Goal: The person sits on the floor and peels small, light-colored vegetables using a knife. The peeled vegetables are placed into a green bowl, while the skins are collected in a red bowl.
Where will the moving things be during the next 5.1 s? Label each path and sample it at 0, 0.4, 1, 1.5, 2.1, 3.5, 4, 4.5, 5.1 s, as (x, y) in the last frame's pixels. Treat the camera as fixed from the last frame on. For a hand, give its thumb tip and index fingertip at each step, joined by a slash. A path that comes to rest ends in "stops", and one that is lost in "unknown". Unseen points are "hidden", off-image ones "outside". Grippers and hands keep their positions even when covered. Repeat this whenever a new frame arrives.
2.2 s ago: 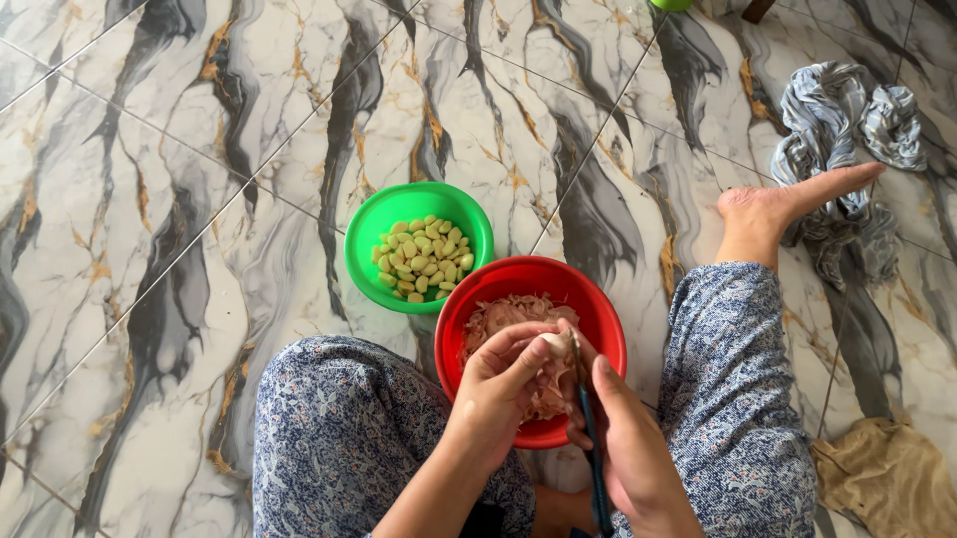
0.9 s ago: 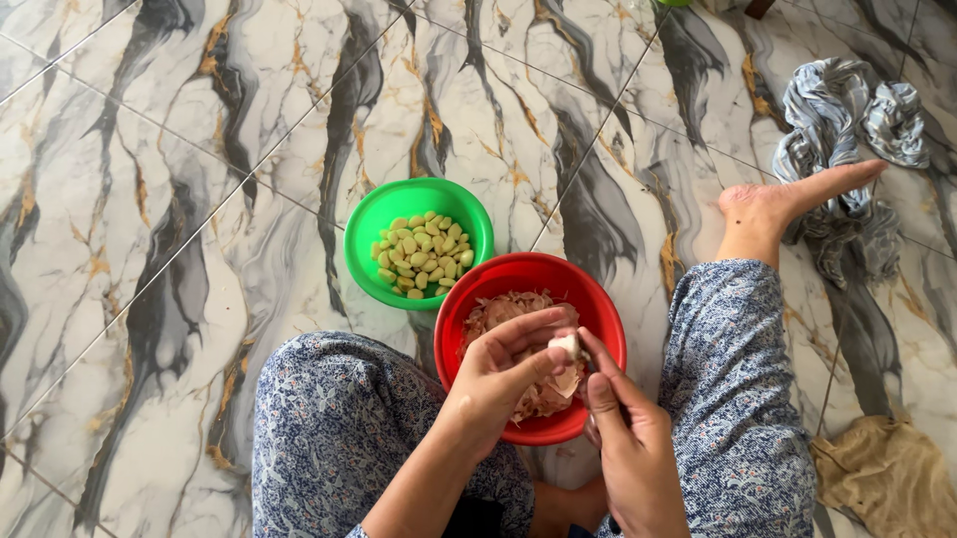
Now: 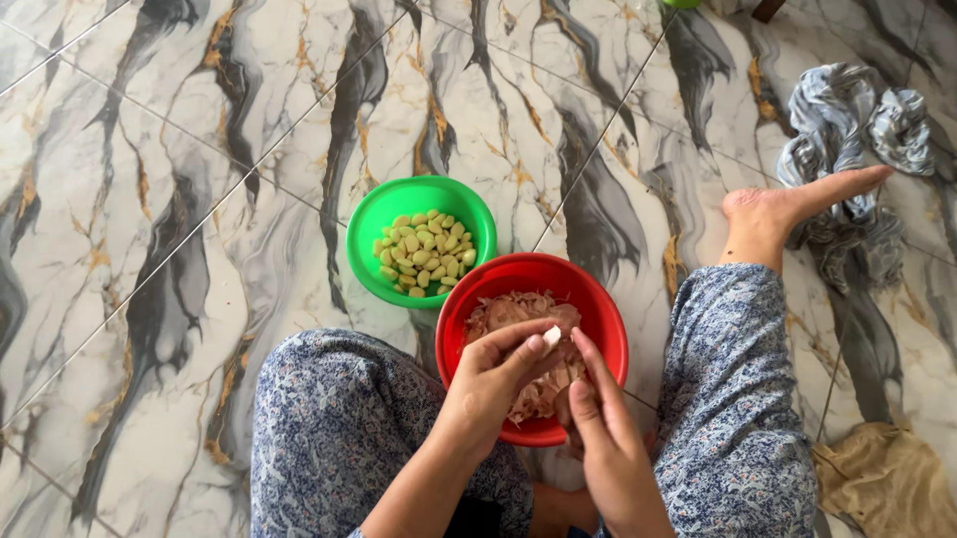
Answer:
small knife with dark teal handle: (583, 386) (575, 379) (565, 392) (582, 384) (595, 409) (581, 429) (616, 400) (588, 384) (585, 383)
left hand: (542, 341)/(557, 326) (552, 350)/(557, 327) (542, 349)/(536, 320) (551, 352)/(545, 327) (552, 349)/(556, 328) (550, 340)/(556, 316) (550, 344)/(554, 333) (560, 365)/(556, 328) (549, 347)/(555, 312)
right hand: (581, 379)/(578, 337) (565, 378)/(572, 328) (573, 393)/(567, 358) (567, 382)/(571, 330) (594, 373)/(583, 336) (585, 374)/(565, 343) (618, 356)/(606, 332) (576, 379)/(582, 325) (584, 364)/(587, 321)

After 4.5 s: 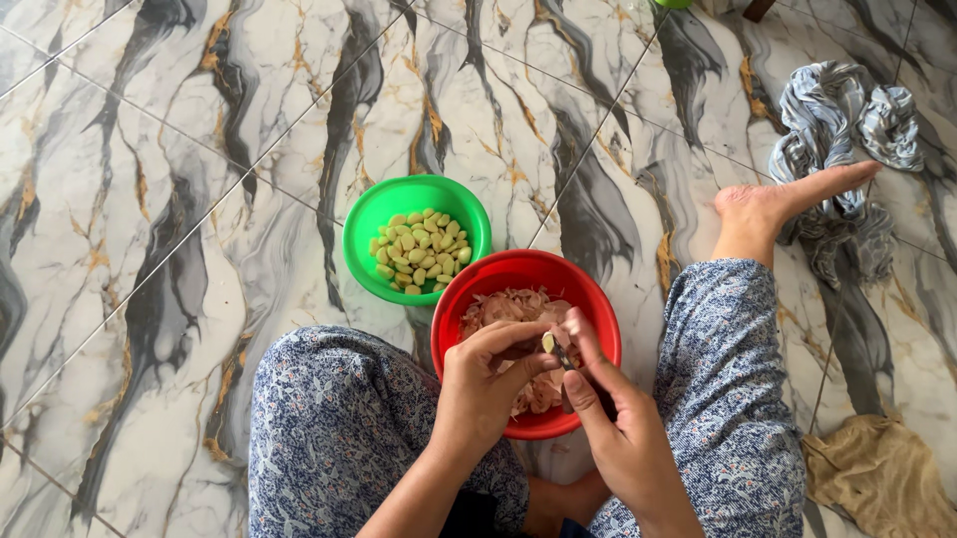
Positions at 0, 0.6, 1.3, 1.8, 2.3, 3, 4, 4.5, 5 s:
small knife with dark teal handle: (580, 380) (577, 378) (570, 368) (563, 360) (567, 367) (561, 367) (588, 371) (564, 381) (607, 355)
garlic clove: (549, 342) (541, 327) (538, 328) (537, 322) (528, 319) (530, 322) (536, 336) (534, 334) (551, 364)
left hand: (552, 361)/(548, 325) (541, 343)/(547, 309) (535, 340)/(540, 306) (535, 337)/(536, 309) (523, 330)/(526, 296) (519, 324)/(524, 305) (525, 343)/(537, 316) (527, 339)/(537, 317) (533, 365)/(558, 330)
right hand: (568, 375)/(574, 322) (576, 360)/(579, 317) (568, 363)/(577, 316) (557, 351)/(558, 314) (560, 364)/(571, 316) (554, 372)/(556, 325) (579, 375)/(586, 321) (558, 386)/(563, 331) (599, 360)/(595, 317)

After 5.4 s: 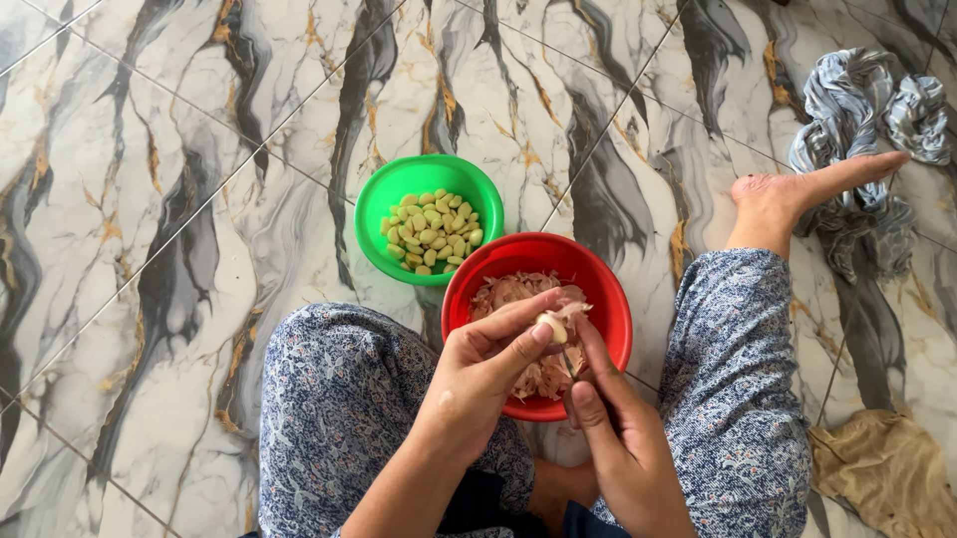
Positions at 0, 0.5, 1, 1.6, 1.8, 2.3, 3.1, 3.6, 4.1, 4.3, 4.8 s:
small knife with dark teal handle: (577, 383) (580, 378) (597, 379) (582, 350) (599, 357) (608, 362) (616, 322) (585, 345) (585, 360) (585, 366) (585, 398)
garlic clove: (552, 327) (550, 333) (548, 333) (447, 249) (401, 207) hidden hidden hidden hidden hidden hidden
garlic clove: hidden hidden hidden hidden hidden hidden (578, 305) (555, 303) (554, 310) stops
left hand: (545, 330)/(561, 297) (549, 339)/(547, 288) (544, 338)/(535, 297) (471, 265)/(461, 230) (489, 306)/(498, 285) (495, 365)/(510, 359) (569, 320)/(579, 285) (560, 311)/(565, 303) (551, 327)/(547, 312) (548, 327)/(545, 315) (554, 329)/(554, 307)
right hand: (575, 384)/(581, 318) (576, 381)/(573, 335) (594, 369)/(588, 316) (562, 345)/(571, 319) (574, 353)/(579, 347) (587, 357)/(590, 338) (592, 319)/(612, 318) (565, 338)/(590, 307) (575, 335)/(567, 323) (570, 339)/(566, 324) (582, 316)/(573, 325)

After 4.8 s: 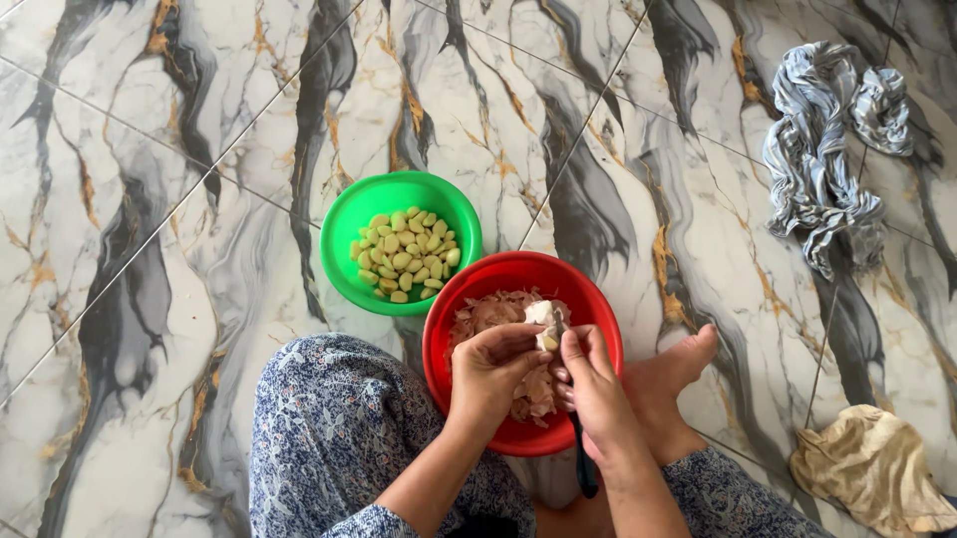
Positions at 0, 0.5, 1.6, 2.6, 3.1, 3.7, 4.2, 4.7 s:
small knife with dark teal handle: (577, 421) (560, 376) (580, 372) (557, 356) (572, 356) (570, 367) (536, 380) (539, 382)
garlic clove: (547, 332) (526, 339) (531, 339) (533, 336) (532, 350) (528, 344) (510, 339) (504, 348)
left hand: (545, 353)/(543, 330) (531, 351)/(524, 329) (530, 347)/(528, 326) (518, 337)/(532, 319) (525, 353)/(538, 330) (521, 351)/(523, 311) (516, 352)/(512, 324) (518, 365)/(500, 335)
right hand: (571, 336)/(561, 344) (563, 362)/(554, 340) (574, 365)/(573, 332) (551, 360)/(552, 317) (569, 365)/(568, 323) (560, 368)/(552, 329) (533, 385)/(530, 333) (538, 391)/(528, 347)

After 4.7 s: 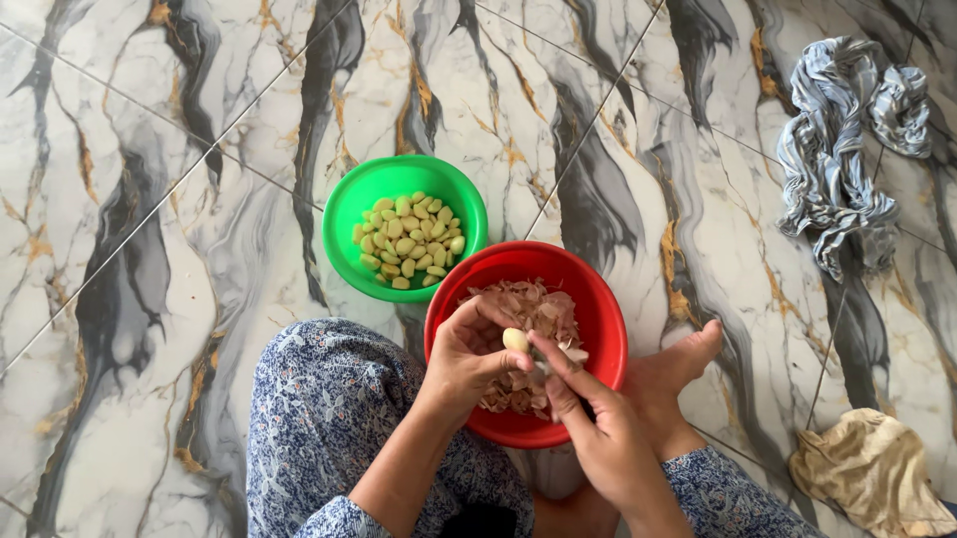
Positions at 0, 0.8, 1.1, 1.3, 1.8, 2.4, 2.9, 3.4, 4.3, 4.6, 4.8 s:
small knife with dark teal handle: (550, 377) (562, 376) (572, 369) (594, 360) (571, 358) (579, 372) (585, 384) (600, 392) (558, 381) (560, 372) (561, 366)
garlic clove: (516, 341) (525, 344) (533, 343) (536, 337) (529, 325) (463, 270) (441, 245) stops
garlic clove: hidden hidden hidden hidden hidden hidden hidden hidden (524, 356) (528, 335) (531, 331)
left hand: (530, 358)/(511, 328) (534, 358)/(520, 331) (540, 358)/(531, 330) (536, 352)/(540, 318) (524, 337)/(527, 309) (470, 297)/(460, 258) (478, 396)/(478, 381) (478, 346)/(499, 325) (526, 367)/(524, 337) (520, 347)/(531, 320) (525, 333)/(530, 312)
right hand: (549, 386)/(540, 341) (560, 379)/(548, 340) (562, 367)/(553, 332) (581, 354)/(576, 322) (550, 360)/(550, 316) (561, 371)/(570, 347) (557, 387)/(571, 370) (570, 385)/(565, 368) (557, 382)/(542, 355) (556, 369)/(543, 337) (554, 364)/(545, 327)

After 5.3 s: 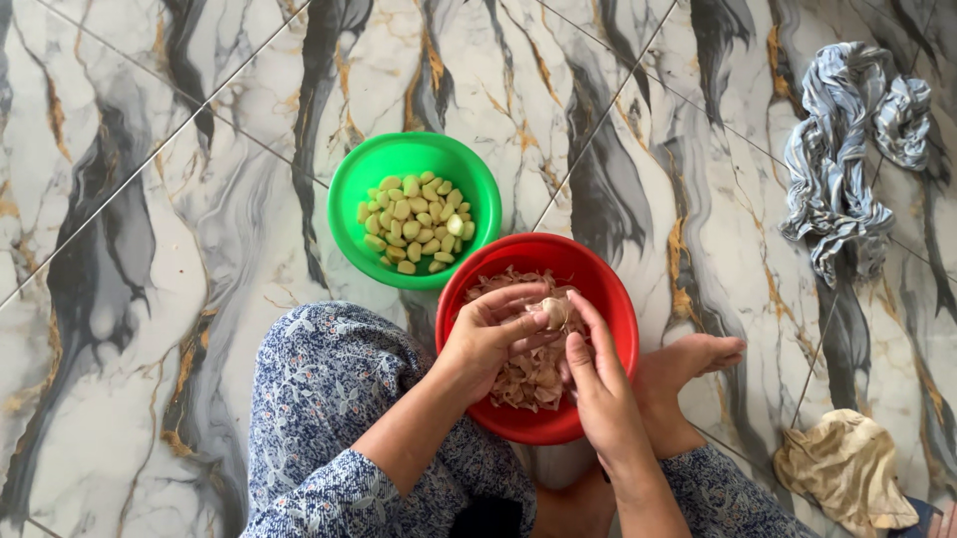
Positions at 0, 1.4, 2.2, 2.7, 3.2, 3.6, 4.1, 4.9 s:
small knife with dark teal handle: (580, 341) (590, 411) (591, 413) (600, 414) (595, 410) (593, 406) (611, 407) (574, 346)
garlic clove: (555, 312) (569, 322) (569, 333) (562, 329) (558, 317) (567, 323) (556, 306) (552, 308)
left hand: (540, 311)/(547, 290) (564, 333)/(568, 307) (562, 363)/(570, 300) (556, 327)/(560, 313) (550, 318)/(555, 307) (563, 327)/(567, 308) (558, 317)/(564, 294) (554, 321)/(559, 300)
right hand: (572, 336)/(566, 297) (599, 326)/(585, 333) (590, 335)/(580, 343) (606, 334)/(596, 340) (586, 343)/(570, 315) (589, 335)/(580, 323) (619, 325)/(602, 314) (569, 347)/(569, 303)

